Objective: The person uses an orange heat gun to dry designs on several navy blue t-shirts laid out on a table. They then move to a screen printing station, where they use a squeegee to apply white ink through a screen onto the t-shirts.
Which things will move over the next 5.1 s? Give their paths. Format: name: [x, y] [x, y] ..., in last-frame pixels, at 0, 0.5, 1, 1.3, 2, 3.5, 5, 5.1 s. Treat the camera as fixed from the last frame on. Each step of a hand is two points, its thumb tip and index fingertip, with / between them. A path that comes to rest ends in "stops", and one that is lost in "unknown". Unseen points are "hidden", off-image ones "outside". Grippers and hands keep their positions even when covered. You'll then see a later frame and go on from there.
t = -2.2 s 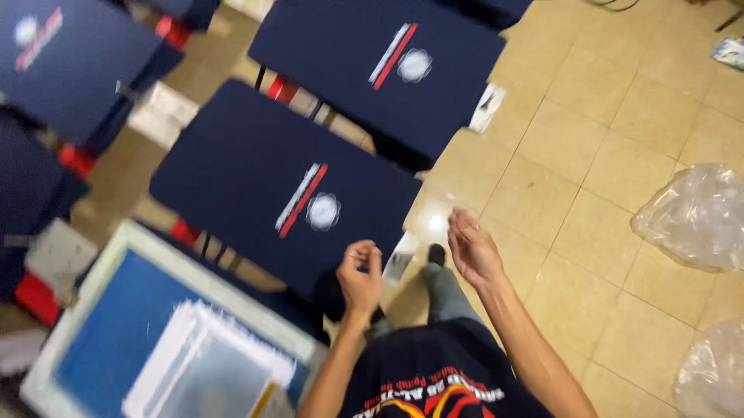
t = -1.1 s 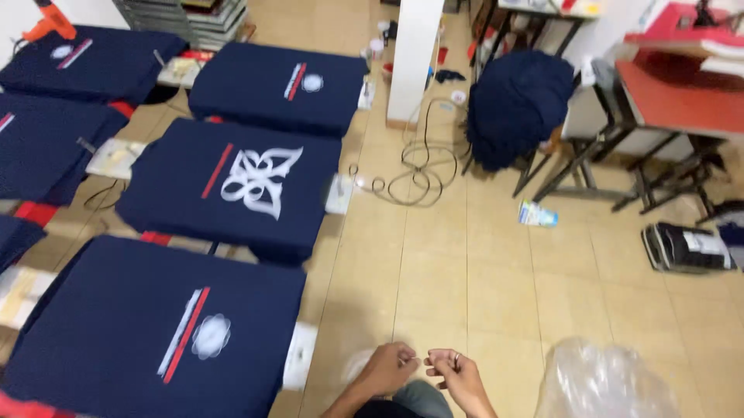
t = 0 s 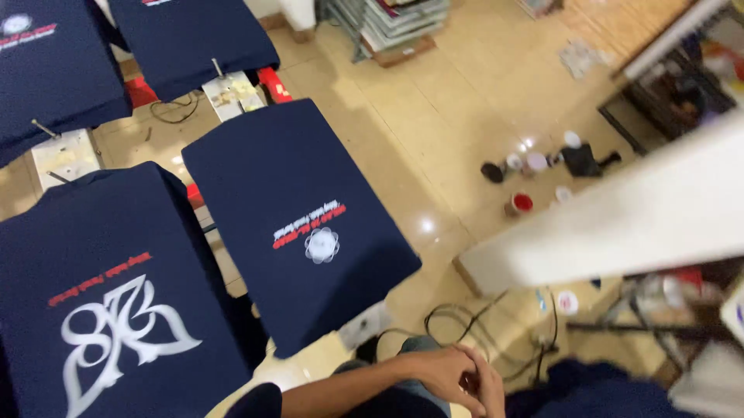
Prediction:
left hand: [482, 413]/[477, 397] [467, 122]/[466, 130] [413, 7]/[416, 14] outside outside outside outside outside
right hand: [472, 368]/[455, 349] [466, 123]/[458, 136] outside outside outside outside outside outside

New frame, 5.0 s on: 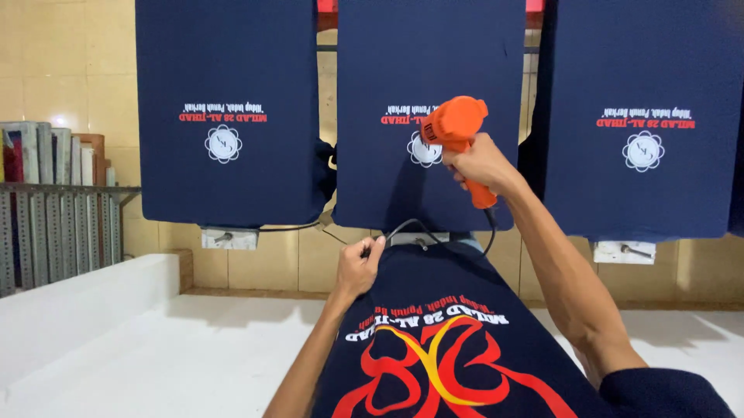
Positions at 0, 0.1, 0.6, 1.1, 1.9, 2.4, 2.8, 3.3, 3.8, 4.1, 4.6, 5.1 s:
orange heat gun: [458, 132] [453, 134] [462, 130] [478, 131] [478, 161] [458, 158] [456, 138] [465, 128] [482, 155] [484, 142] [426, 95] [442, 94]
left hand: [381, 239]/[374, 260] [384, 235]/[376, 256] [380, 221]/[373, 243] [379, 220]/[370, 243] [380, 221]/[372, 243] [377, 222]/[369, 245] [375, 221]/[368, 244] [372, 216]/[365, 241] [379, 215]/[370, 238] [380, 214]/[372, 239] [355, 215]/[350, 242] [361, 214]/[354, 242]
right hand: [445, 162]/[446, 159] [441, 162]/[443, 161] [446, 155]/[446, 155] [453, 160]/[454, 161] [452, 190]/[453, 191] [436, 183]/[439, 187] [435, 168]/[436, 167] [443, 157]/[443, 157] [456, 179]/[458, 179] [460, 162]/[460, 163] [405, 124]/[403, 121] [419, 120]/[418, 121]

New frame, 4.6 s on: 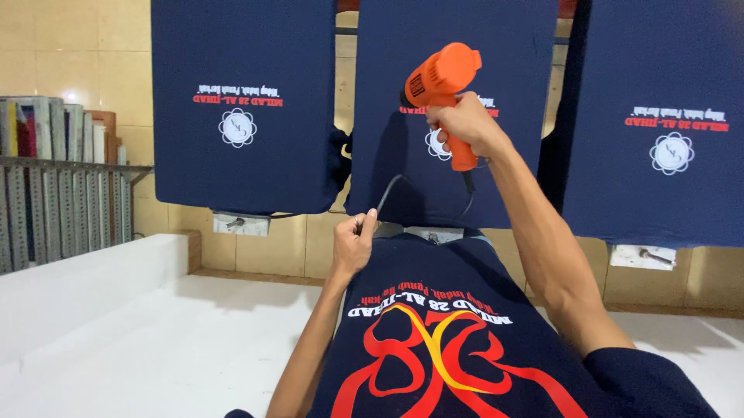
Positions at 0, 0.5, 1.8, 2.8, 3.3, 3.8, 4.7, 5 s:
orange heat gun: [445, 87] [460, 86] [527, 92] [523, 91] [465, 87] [486, 113] outside outside
left hand: [374, 211]/[368, 239] [380, 210]/[371, 238] [397, 205]/[387, 232] [393, 210]/[383, 237] [386, 213]/[377, 240] [387, 217]/[377, 245] [682, 276]/[671, 300] outside
right hand: [431, 119]/[428, 117] [447, 116]/[444, 118] [503, 125]/[502, 122] [498, 122]/[497, 119] [446, 122]/[444, 118] [468, 142]/[469, 140] outside outside

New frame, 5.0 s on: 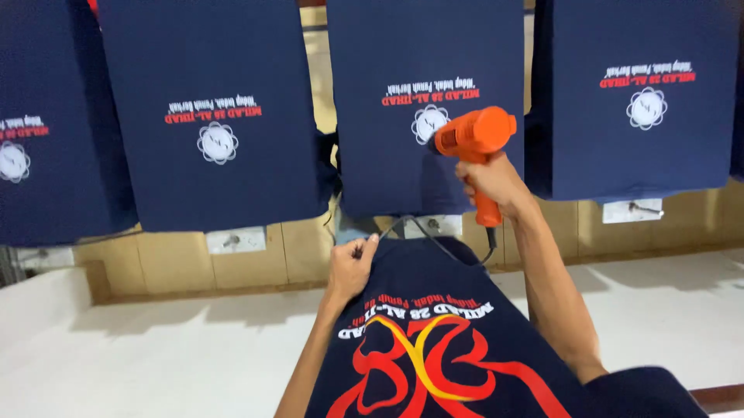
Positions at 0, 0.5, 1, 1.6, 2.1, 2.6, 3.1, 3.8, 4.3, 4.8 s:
orange heat gun: [478, 142] [497, 135] [492, 113] [474, 100] [470, 108] [476, 118] [494, 119] [459, 77] [448, 63] [477, 62]
left hand: [374, 238]/[365, 264] [411, 212]/[401, 238] [396, 211]/[390, 236] [387, 207]/[381, 234] [389, 200]/[383, 227] [394, 197]/[388, 221] [398, 194]/[392, 220] [388, 198]/[384, 225] [383, 197]/[379, 225] [400, 188]/[394, 217]
right hand: [454, 172]/[456, 170] [482, 163]/[482, 164] [475, 144]/[472, 140] [458, 132]/[455, 128] [458, 140]/[455, 137] [465, 151]/[463, 144] [477, 153]/[475, 146] [448, 113]/[444, 109] [437, 97]/[433, 94] [464, 99]/[460, 95]

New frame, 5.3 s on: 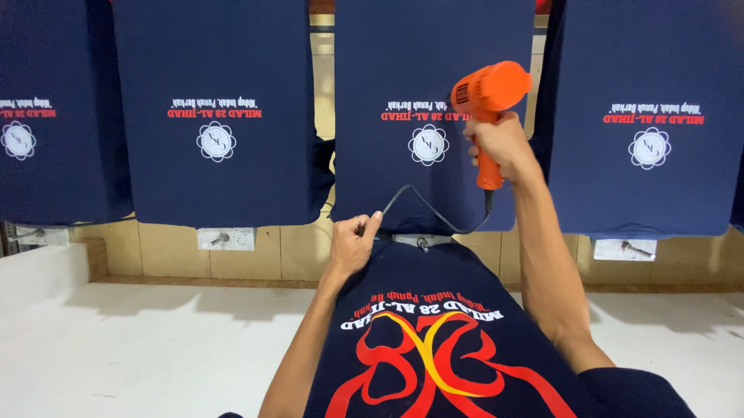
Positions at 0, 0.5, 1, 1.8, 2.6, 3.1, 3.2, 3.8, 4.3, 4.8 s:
orange heat gun: [488, 101] [514, 105] [473, 105] [482, 151] [465, 138] [473, 132] [476, 132] [503, 134] [530, 134] [546, 137]
left hand: [378, 216]/[369, 243] [380, 216]/[370, 243] [383, 230]/[372, 258] [347, 252]/[333, 274] [417, 276]/[406, 302] [414, 256]/[406, 282] [416, 254]/[407, 279] [424, 247]/[415, 273] [423, 243]/[415, 267] [425, 239]/[415, 265]
right hand: [466, 130]/[469, 125] [489, 134]/[489, 130] [446, 137]/[446, 132] [452, 172]/[453, 169] [451, 165]/[451, 163] [460, 162]/[461, 162] [465, 160]/[467, 159] [488, 161]/[489, 160] [506, 162]/[506, 158] [522, 163]/[523, 163]

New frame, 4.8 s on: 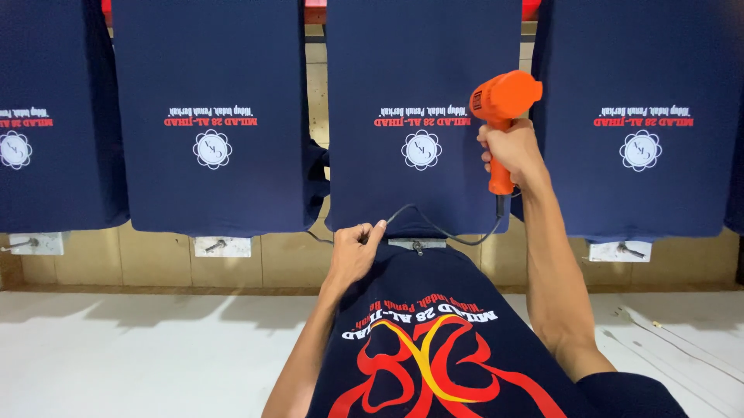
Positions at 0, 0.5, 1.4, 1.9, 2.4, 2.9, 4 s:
orange heat gun: [503, 108] [460, 108] [430, 117] [455, 141] [475, 153] [469, 176] [455, 141]
left hand: [380, 223]/[369, 251] [370, 226]/[360, 254] [364, 226]/[354, 254] [376, 226]/[363, 252] [380, 228]/[368, 255] [384, 233]/[371, 257] [374, 233]/[365, 258]
right hand: [479, 137]/[481, 138] [437, 139]/[438, 136] [418, 146]/[421, 147] [440, 167]/[441, 164] [455, 185]/[457, 179] [455, 202]/[456, 203] [438, 171]/[441, 171]

